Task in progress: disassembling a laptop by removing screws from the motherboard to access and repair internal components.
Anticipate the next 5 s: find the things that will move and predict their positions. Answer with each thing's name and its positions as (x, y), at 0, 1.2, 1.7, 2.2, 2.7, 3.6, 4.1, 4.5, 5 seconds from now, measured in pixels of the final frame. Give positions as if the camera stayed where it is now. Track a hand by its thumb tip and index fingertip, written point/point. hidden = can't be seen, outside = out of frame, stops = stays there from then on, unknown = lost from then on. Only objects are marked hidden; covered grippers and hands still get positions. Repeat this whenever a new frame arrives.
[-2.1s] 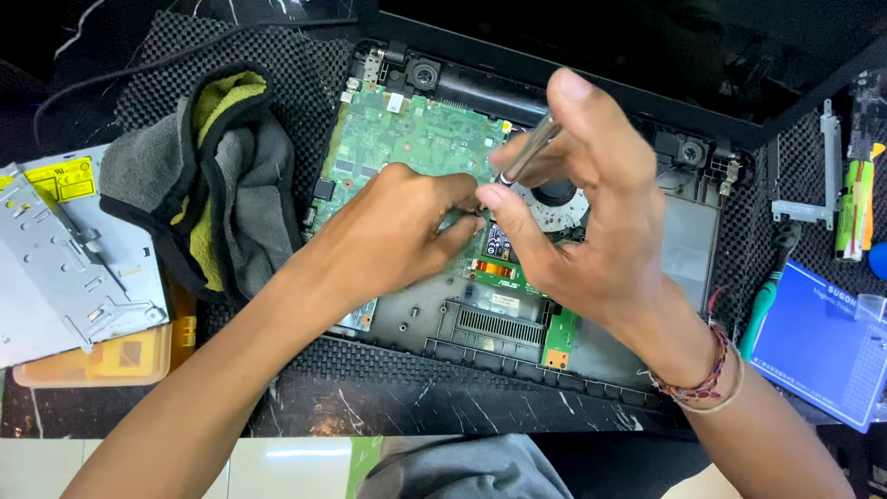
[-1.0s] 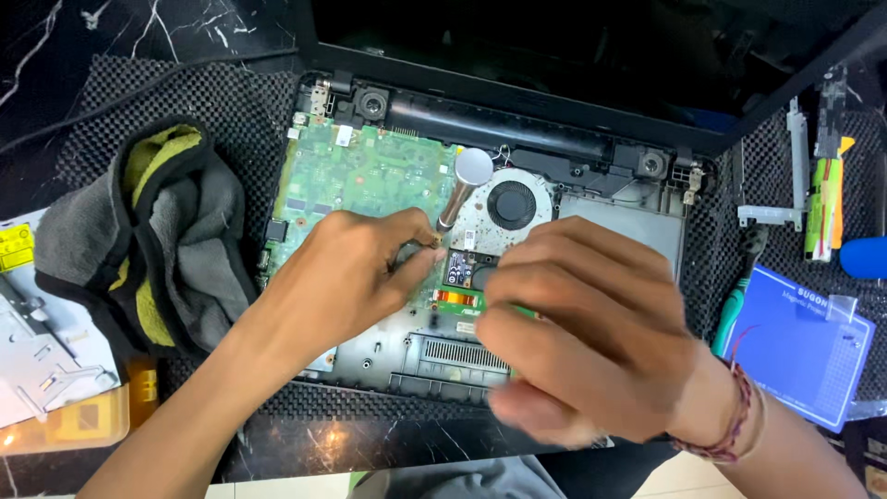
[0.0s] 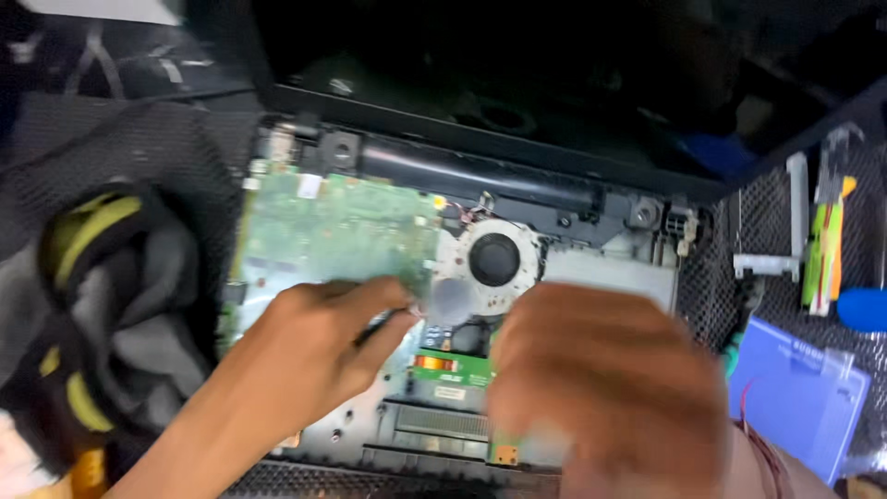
silver precision screwdriver: (438, 304) (499, 355) (547, 382) (559, 376) (592, 357) (483, 268) (470, 285) (460, 301) (457, 309)
left hand: (409, 324)/(405, 314) (338, 240)/(396, 211) (494, 282)/(587, 252) (503, 273)/(588, 262) (484, 245)/(504, 295) (396, 308)/(415, 304) (298, 269)/(297, 311) (304, 266)/(295, 321) (309, 273)/(300, 328)
right hand: (566, 471)/(516, 445) (472, 376)/(466, 376) (514, 393)/(506, 382) (545, 375)/(531, 370) (558, 362)/(543, 364) (479, 294)/(451, 274) (480, 294)/(469, 276) (470, 311)/(454, 290) (468, 321)/(448, 291)

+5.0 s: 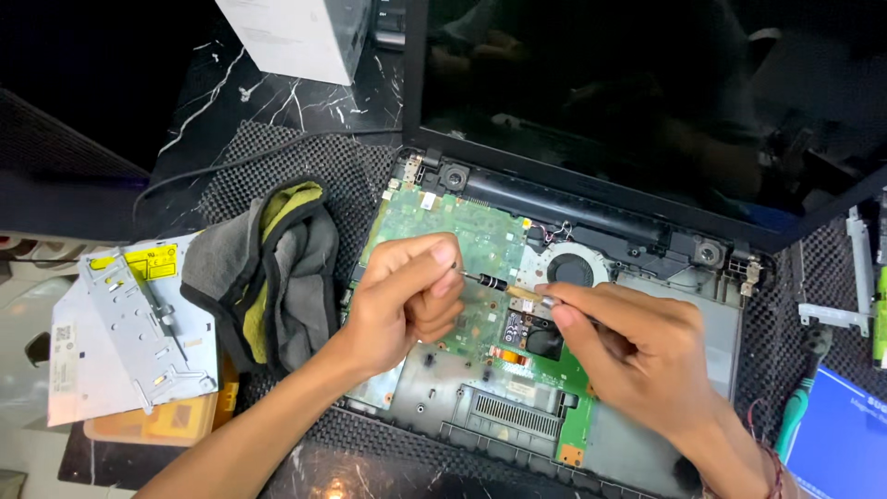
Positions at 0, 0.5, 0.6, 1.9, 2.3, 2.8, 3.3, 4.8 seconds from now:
silver precision screwdriver: (550, 301) (550, 313) (552, 311) (559, 304) (570, 319) (576, 319) (584, 294) (596, 174)
left hand: (450, 251)/(432, 295) (456, 262)/(428, 316) (461, 264)/(422, 307) (462, 273)/(442, 308) (466, 309)/(458, 312) (467, 319)/(469, 297) (485, 274)/(491, 265) (474, 256)/(471, 262)
right hand: (560, 311)/(543, 287) (564, 319)/(546, 302) (565, 315)/(548, 301) (564, 309)/(555, 297) (578, 310)/(583, 345) (582, 311)/(593, 354) (588, 307)/(595, 294) (588, 167)/(583, 161)

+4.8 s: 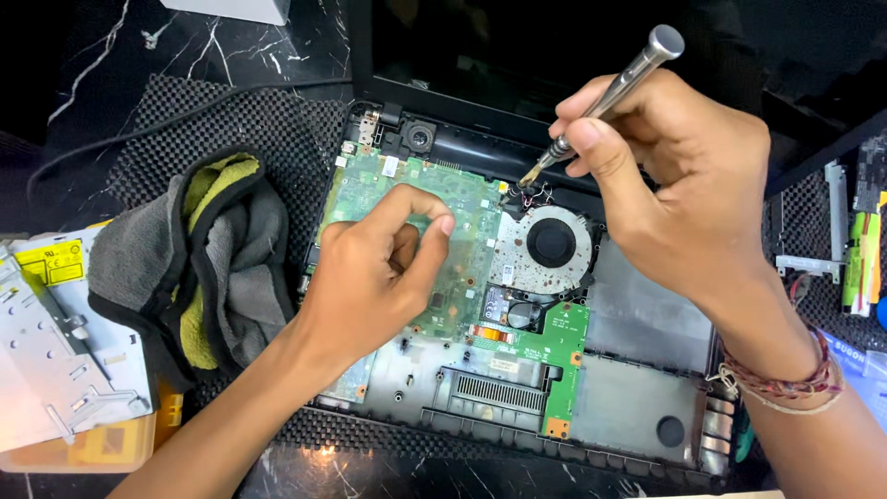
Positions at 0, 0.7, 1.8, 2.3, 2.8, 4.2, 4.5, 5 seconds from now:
silver precision screwdriver: (582, 126) (566, 123) (505, 155) (557, 140) (564, 138) (607, 138) (598, 152) (546, 174)
left hand: (444, 229)/(441, 235) (443, 230)/(440, 235) (436, 234)/(436, 238) (444, 230)/(441, 243) (438, 206)/(458, 237) (439, 202)/(458, 238) (442, 203)/(459, 238) (348, 159)/(395, 189)
right hand: (574, 118)/(567, 110) (552, 128)/(553, 108) (518, 142)/(503, 46) (521, 126)/(591, 21) (516, 147)/(553, 72) (576, 129)/(639, 133) (587, 146)/(649, 151) (591, 150)/(629, 192)

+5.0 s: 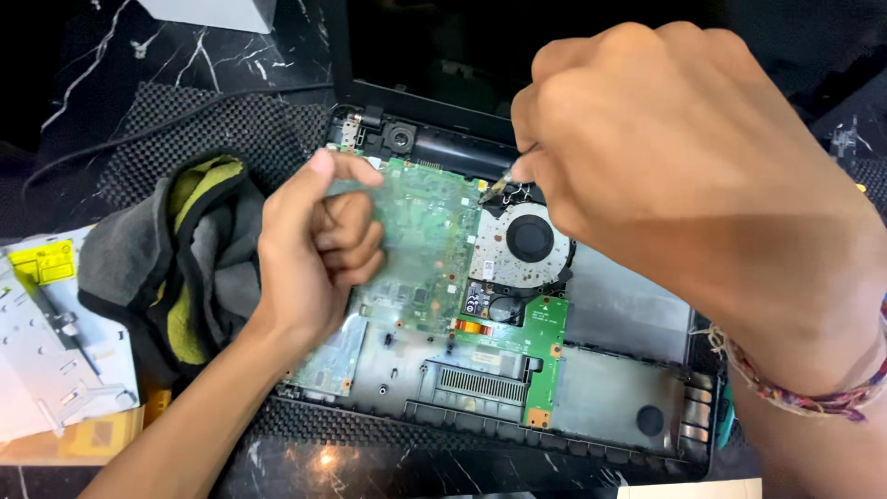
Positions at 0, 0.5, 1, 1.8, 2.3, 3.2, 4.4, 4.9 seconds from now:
silver precision screwdriver: (516, 171) (546, 156) (457, 208) (477, 208) (491, 198) (507, 193) (582, 156) (587, 168)
bunch of small black screws: hidden (345, 250) (342, 265) (339, 270) (347, 270) hidden hidden hidden
left hand: (326, 159)/(373, 188) (317, 165)/(383, 148) (308, 171)/(390, 154) (307, 173)/(387, 158) (328, 171)/(388, 201) (353, 168)/(355, 248) (401, 202)/(436, 213) (407, 203)/(437, 229)
right hand: (556, 147)/(594, 186) (526, 149)/(583, 148) (456, 197)/(505, 204) (470, 179)/(521, 203) (490, 168)/(534, 190) (506, 156)/(546, 183) (584, 128)/(621, 146) (591, 149)/(612, 145)

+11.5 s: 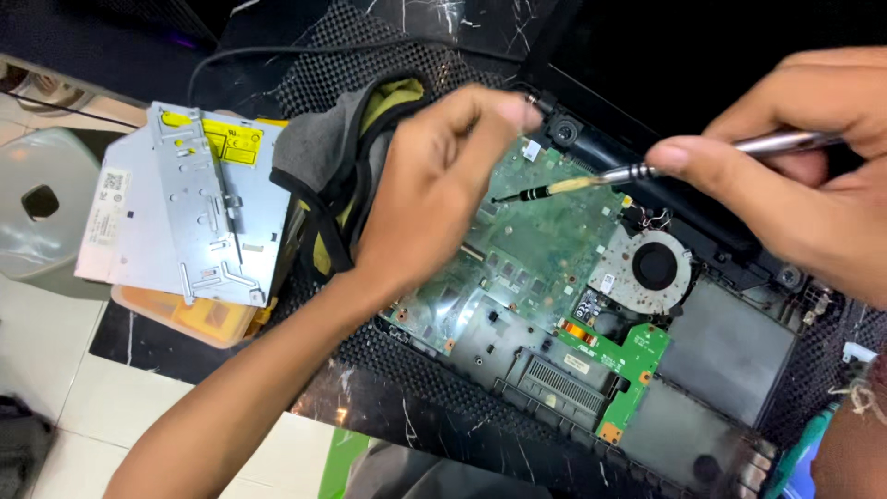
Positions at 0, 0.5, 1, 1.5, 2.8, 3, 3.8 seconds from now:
silver precision screwdriver: (651, 169) (655, 210) (659, 205) (643, 201) (640, 207) (644, 213) (635, 224)
single small black screw: (495, 201) (503, 229) hidden hidden hidden hidden hidden
left hand: (512, 107)/(543, 120) (506, 255)/(507, 218) (495, 224)/(500, 216) (465, 170)/(487, 164) (476, 173)/(487, 179) (476, 175)/(488, 178) (465, 168)/(482, 163)
right hand: (649, 147)/(688, 163) (659, 177)/(685, 207) (664, 176)/(692, 204) (687, 177)/(710, 271) (686, 186)/(708, 280) (683, 195)/(695, 277) (677, 208)/(670, 289)

